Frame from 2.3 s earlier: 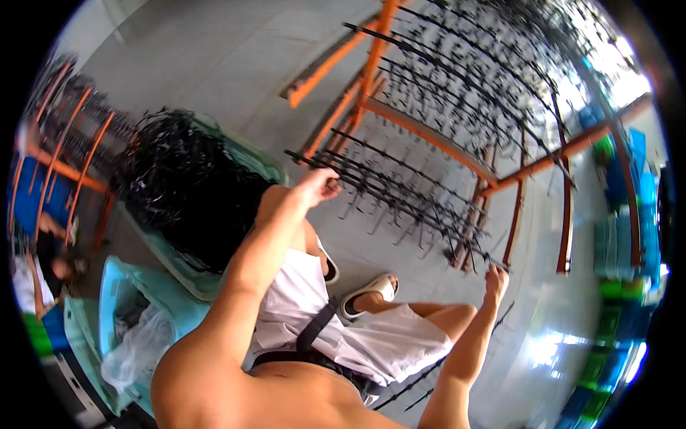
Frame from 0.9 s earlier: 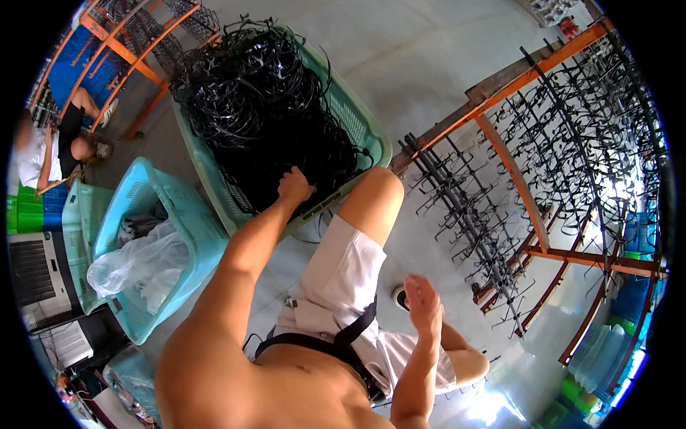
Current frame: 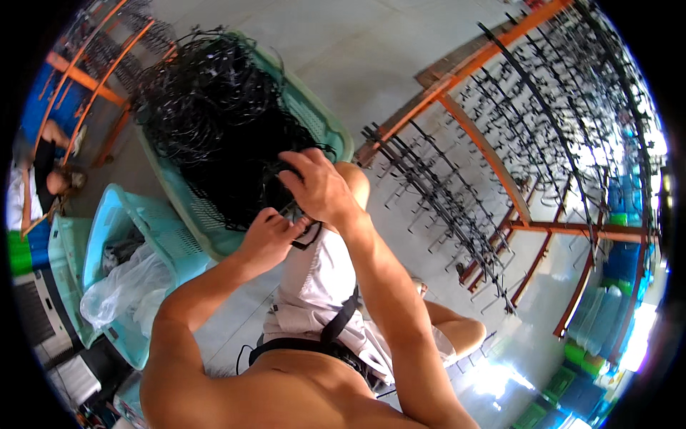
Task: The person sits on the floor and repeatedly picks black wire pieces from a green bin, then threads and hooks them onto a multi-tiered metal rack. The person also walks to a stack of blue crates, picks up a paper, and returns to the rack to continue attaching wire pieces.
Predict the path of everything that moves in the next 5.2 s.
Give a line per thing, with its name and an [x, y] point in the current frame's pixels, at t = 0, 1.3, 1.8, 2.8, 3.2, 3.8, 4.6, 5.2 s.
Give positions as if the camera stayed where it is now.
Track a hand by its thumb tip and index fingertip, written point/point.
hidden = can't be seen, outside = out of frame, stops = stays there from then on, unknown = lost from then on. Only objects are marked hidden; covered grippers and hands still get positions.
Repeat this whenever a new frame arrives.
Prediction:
black plastic eyeglass frame: [300, 220] [395, 157] [399, 158] [396, 163] [396, 161] [394, 162] [410, 161] [410, 161]
black plastic eyeglass frame: hidden [341, 177] [349, 168] [367, 156] [370, 145] [368, 143] [366, 255] [428, 191]
black plastic eyeglass frame: hidden [311, 208] [318, 192] hidden hidden hidden [318, 278] [415, 269]
left hand: [291, 235]/[303, 222] [318, 291]/[339, 188] [368, 189]/[364, 168] [379, 193]/[378, 186] [383, 191]/[382, 185] [384, 181]/[381, 179] [307, 293]/[323, 292] [376, 284]/[396, 295]
right hand: [283, 176]/[287, 155] [403, 140]/[400, 143] [403, 148]/[401, 150] [411, 153]/[408, 156] [410, 148]/[407, 152] [405, 147]/[401, 151] [381, 269]/[370, 257] [449, 174]/[446, 174]

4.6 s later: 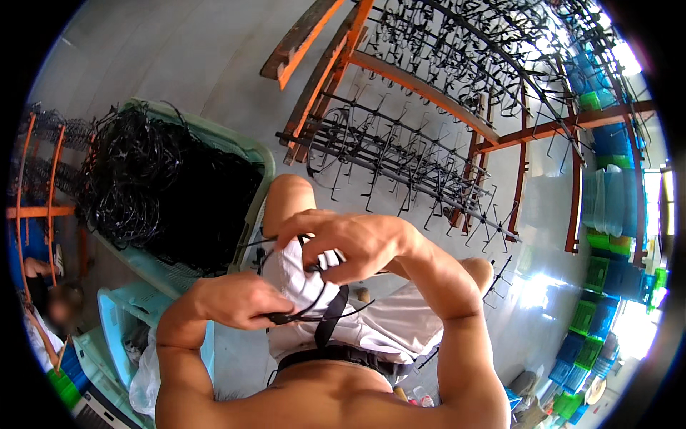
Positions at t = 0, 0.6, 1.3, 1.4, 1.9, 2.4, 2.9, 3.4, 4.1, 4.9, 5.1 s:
black plastic eyeglass frame: [313, 268] [360, 166] [364, 164] stops
black plastic eyeglass frame: [281, 306] [361, 268] [293, 229] [294, 227] [291, 224] [293, 220] [370, 248] [383, 308] [438, 185] [402, 177] [402, 177]
left hand: [277, 324]/[291, 317] [321, 303]/[351, 302] [356, 212]/[352, 194] [355, 209]/[352, 200] [362, 201]/[355, 202] [345, 190]/[345, 180] [357, 259]/[355, 215] [349, 329]/[350, 317] [397, 222]/[393, 207] [392, 217]/[392, 212] [390, 219]/[390, 213]
right hand: [330, 278]/[313, 272] [374, 140]/[371, 141] [371, 149]/[370, 149] [371, 149]/[370, 149] [369, 155]/[371, 156] [377, 168]/[393, 151] [393, 244]/[372, 243] [395, 316]/[389, 309] [464, 176]/[450, 181] [410, 158]/[408, 161] [411, 160]/[411, 163]

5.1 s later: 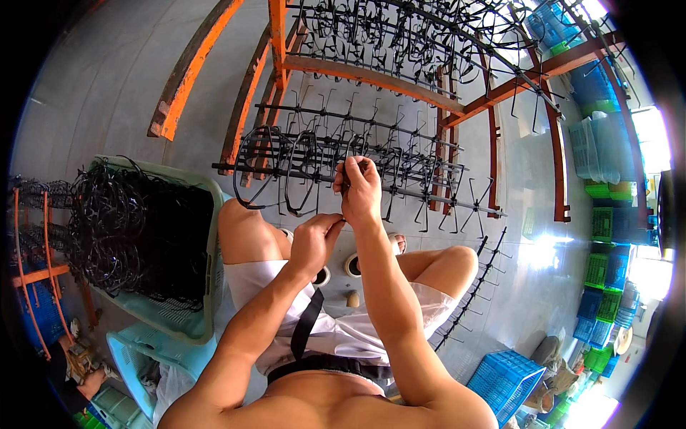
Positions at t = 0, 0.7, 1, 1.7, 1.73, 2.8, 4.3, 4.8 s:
black plastic eyeglass frame: [345, 178] [341, 193] [345, 192] [343, 184] stops
black plastic eyeglass frame: hidden hidden hidden [202, 249] [197, 250] [456, 204] [380, 193] [380, 192]
left hand: [340, 225]/[339, 219] [349, 216]/[343, 219] [352, 216]/[341, 201] [209, 256]/[210, 258] [207, 260]/[207, 261] [219, 201]/[227, 205] [372, 228]/[366, 221] [376, 222]/[373, 221]
right hand: [350, 158]/[352, 161] [352, 169]/[351, 171] [362, 164]/[355, 162] [248, 257]/[248, 245] [240, 261]/[239, 249] [478, 206]/[470, 199] [389, 178]/[385, 181] [388, 177]/[384, 181]

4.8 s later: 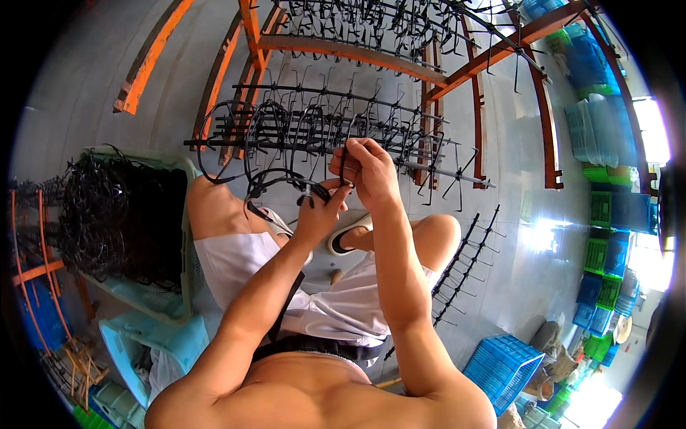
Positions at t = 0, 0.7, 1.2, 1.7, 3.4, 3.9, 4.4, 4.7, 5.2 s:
black plastic eyeglass frame: [284, 180] [263, 222] [292, 238] [320, 282] [385, 161] [385, 162] [389, 165] [387, 158] [387, 164]
black plastic eyeglass frame: [268, 209] [253, 249] [301, 279] [299, 307] [339, 175] [339, 175] [341, 171] [341, 168] [338, 173]
left hand: [347, 191]/[345, 190] [335, 224]/[337, 215] [321, 306]/[323, 298] [286, 340]/[302, 344] [383, 202]/[379, 198] [383, 202]/[379, 199] [383, 196]/[378, 185] [383, 195]/[379, 187] [383, 201]/[378, 196]
right hand: [354, 140]/[350, 146] [344, 144]/[345, 137] [310, 251]/[294, 216] [348, 296]/[326, 264] [391, 139]/[389, 149] [392, 138]/[391, 149] [397, 146]/[393, 157] [394, 133]/[391, 144] [396, 138]/[395, 148]

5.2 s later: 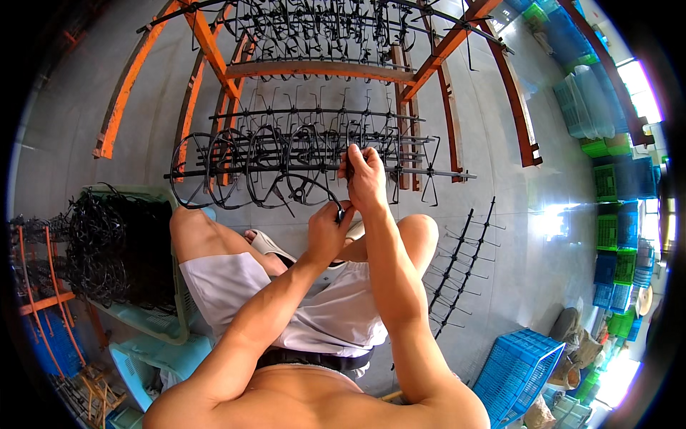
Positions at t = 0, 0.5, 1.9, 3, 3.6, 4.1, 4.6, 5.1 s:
black plastic eyeglass frame: [303, 188] [303, 187] [306, 183] [306, 200] [304, 145] [299, 135] [361, 215] [460, 166]
left hand: [351, 209]/[347, 205] [351, 210]/[346, 205] [355, 204]/[353, 207] [352, 216]/[349, 199] [349, 151]/[343, 144] [352, 149]/[346, 145] [368, 272]/[370, 265] [405, 234]/[400, 198]
right hand: [354, 144]/[356, 154] [352, 146]/[353, 156] [364, 141]/[370, 146] [355, 139]/[348, 143] [360, 150]/[355, 148] [361, 150]/[358, 144] [387, 203]/[350, 205] [482, 167]/[459, 160]

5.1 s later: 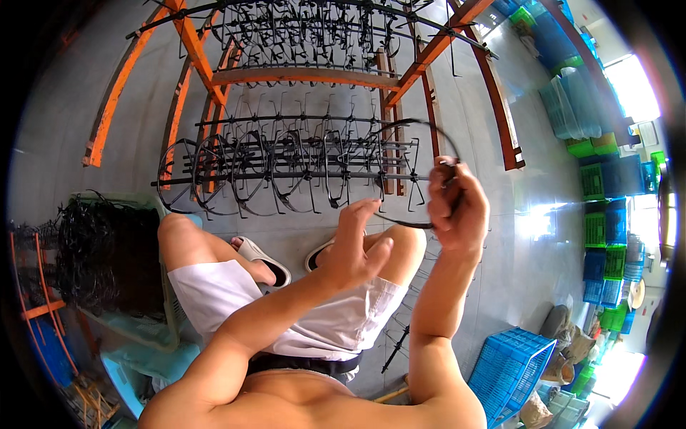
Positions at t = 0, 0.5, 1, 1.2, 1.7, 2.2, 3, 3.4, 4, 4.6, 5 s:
black plastic eyeglass frame: [442, 172] [397, 285] [369, 176] [367, 181] [369, 183] [359, 182] [367, 174] [371, 178] [374, 176] [388, 180] [387, 173]
left hand: [389, 239]/[383, 205] [367, 295]/[376, 282] [375, 216]/[366, 196] [373, 214]/[365, 195] [377, 215]/[371, 202] [374, 211]/[359, 197] [374, 214]/[362, 203] [376, 212]/[372, 205] [375, 210]/[373, 209] [392, 219]/[380, 205] [391, 179]/[384, 172]
right hand: [464, 173]/[441, 166] [408, 305]/[390, 292] [373, 144]/[365, 147] [370, 149]/[362, 152] [368, 152]/[364, 153] [363, 161]/[358, 160] [370, 151]/[365, 151] [374, 157]/[367, 156] [383, 149]/[382, 154] [395, 143]/[387, 148] [404, 144]/[396, 150]

